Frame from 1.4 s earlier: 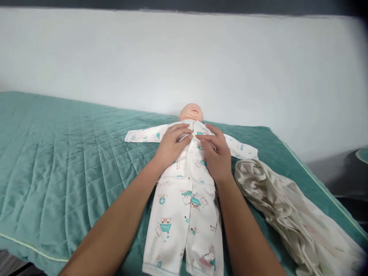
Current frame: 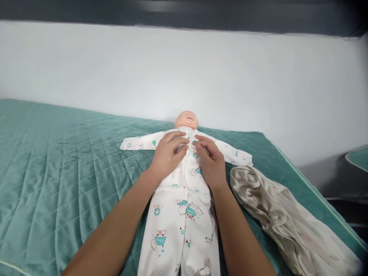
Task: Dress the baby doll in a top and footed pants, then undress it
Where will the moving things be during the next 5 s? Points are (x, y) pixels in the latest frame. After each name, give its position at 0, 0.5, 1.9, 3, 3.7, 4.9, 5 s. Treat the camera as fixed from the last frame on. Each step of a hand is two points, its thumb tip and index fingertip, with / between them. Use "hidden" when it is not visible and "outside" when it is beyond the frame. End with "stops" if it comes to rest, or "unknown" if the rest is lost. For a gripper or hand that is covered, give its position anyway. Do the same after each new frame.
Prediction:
white top with teal prints: (185, 163) (184, 163) (184, 159) (178, 160) (158, 152) (154, 160) (154, 160)
left hand: (186, 147)/(190, 146) (184, 150)/(185, 154) (185, 160)/(183, 163) (186, 159)/(184, 157) (153, 142)/(152, 137) (152, 138)/(157, 133) (152, 138)/(156, 133)
right hand: (197, 145)/(193, 147) (192, 154)/(191, 157) (186, 164)/(187, 164) (209, 146)/(214, 152) (211, 153)/(209, 145) (219, 142)/(212, 138) (221, 142)/(213, 139)

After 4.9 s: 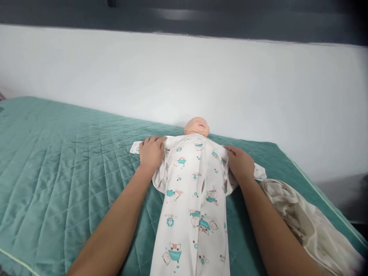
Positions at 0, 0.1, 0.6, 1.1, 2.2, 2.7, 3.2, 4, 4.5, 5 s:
baby doll: (195, 159) (195, 159) (195, 159) (195, 163) (204, 166) (202, 163) (202, 163) (197, 155) (194, 154) (185, 156)
white top with teal prints: (163, 165) (162, 165) (162, 165) (159, 168) (163, 170) (167, 171) (235, 168) (237, 176) (236, 177) (232, 173)
left hand: (162, 143)/(167, 138) (162, 143)/(166, 138) (162, 142)/(166, 137) (161, 142)/(166, 138) (150, 143)/(147, 130) (162, 148)/(168, 137) (197, 144)/(204, 144) (226, 159)/(229, 152) (225, 160)/(227, 155) (213, 143)/(217, 138)
right hand: (231, 152)/(223, 147) (233, 152)/(224, 148) (180, 145)/(177, 136) (167, 146)/(170, 141) (177, 142)/(177, 137) (227, 148)/(228, 142) (240, 157)/(234, 150) (239, 155)/(238, 154) (235, 155)/(236, 156) (243, 153)/(244, 155)

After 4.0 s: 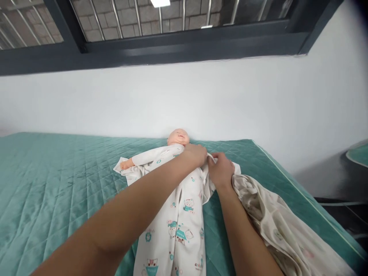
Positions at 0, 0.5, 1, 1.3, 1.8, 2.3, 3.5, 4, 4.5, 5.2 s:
baby doll: (175, 162) (174, 162) (163, 166) (160, 165) (163, 169) (163, 168) (161, 172) stops
white top with teal prints: (207, 176) (207, 178) (202, 174) (201, 172) (205, 175) (205, 176) (197, 179) stops
white pants with teal prints: (174, 219) (174, 219) (174, 219) (174, 219) (174, 219) (174, 219) (161, 212) (160, 224) (160, 235) (159, 246)
left hand: (200, 162)/(203, 154) (200, 163)/(203, 158) (184, 149)/(190, 144) (179, 146)/(184, 142) (190, 158)/(193, 154) (189, 159)/(193, 155) (159, 155)/(157, 149) (163, 159)/(158, 163) (144, 165)/(141, 179) (138, 178)/(140, 185)
right hand: (211, 156)/(211, 155) (209, 157)/(211, 157) (214, 153)/(216, 155) (218, 152)/(220, 154) (217, 152)/(217, 152) (215, 154)/(213, 153) (185, 154)/(185, 148) (162, 174)/(167, 157) (163, 175)/(170, 174) (170, 192)/(177, 203)

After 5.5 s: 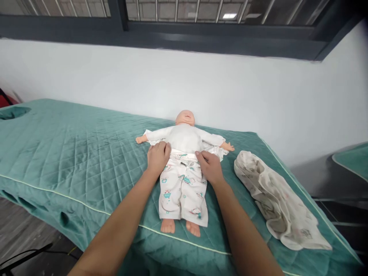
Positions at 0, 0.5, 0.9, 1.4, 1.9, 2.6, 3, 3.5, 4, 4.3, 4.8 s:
white pants with teal prints: (183, 187) (181, 187) (181, 186) (183, 175) (183, 177) (181, 179) (184, 182) (186, 185) (184, 204) (184, 221) (167, 205)
left hand: (168, 144)/(167, 150) (167, 156)/(164, 163) (173, 155)/(169, 155) (176, 143)/(173, 148) (173, 157)/(168, 167) (173, 158)/(166, 170) (182, 201)/(175, 176) (180, 208)/(178, 179) (163, 219)/(174, 191) (159, 266)/(166, 234) unknown
right hand: (196, 152)/(204, 163) (195, 163)/(197, 162) (198, 158)/(200, 165) (194, 159)/(198, 156) (195, 161)/(200, 166) (193, 173)/(199, 184) (198, 175)/(204, 186) (188, 215)/(190, 194) (196, 226)/(199, 225) (193, 272)/(200, 252) unknown

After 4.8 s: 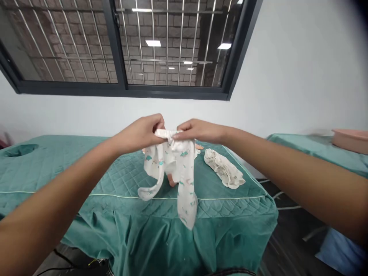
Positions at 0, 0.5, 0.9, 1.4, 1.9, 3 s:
baby doll: (171, 157) (171, 157) (171, 157) (171, 157) (175, 149) (132, 143)
white pants with teal prints: (173, 165) (168, 167) (156, 165) (147, 163) (156, 187) (156, 187)
left hand: (167, 140)/(162, 134) (138, 121)/(128, 127) (152, 126)/(145, 125) (144, 140)/(139, 148) (169, 149)/(169, 154) (123, 145)/(122, 150)
right hand: (173, 141)/(184, 143) (186, 132)/(196, 129) (158, 129)/(160, 133) (157, 163)/(153, 161) (183, 139)/(188, 134) (146, 135)/(150, 134)

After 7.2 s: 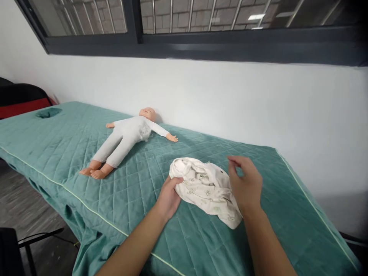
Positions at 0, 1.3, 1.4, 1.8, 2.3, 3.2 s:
cream snap-button baby top: (204, 189) (220, 190) (224, 191) (206, 195) (207, 200) (194, 180)
cream footed baby pants: (204, 184) (196, 186) (202, 179) (282, 185) (300, 238) outside
left hand: (184, 179)/(184, 165) (195, 186)/(192, 175) (186, 176)/(186, 171) (178, 172)/(181, 168) (183, 176)/(183, 172) (140, 132)/(154, 129)
right hand: (226, 163)/(222, 160) (187, 193)/(189, 171) (196, 182)/(200, 168) (276, 174)/(282, 168) (281, 221)/(304, 205) (258, 161)/(240, 156)

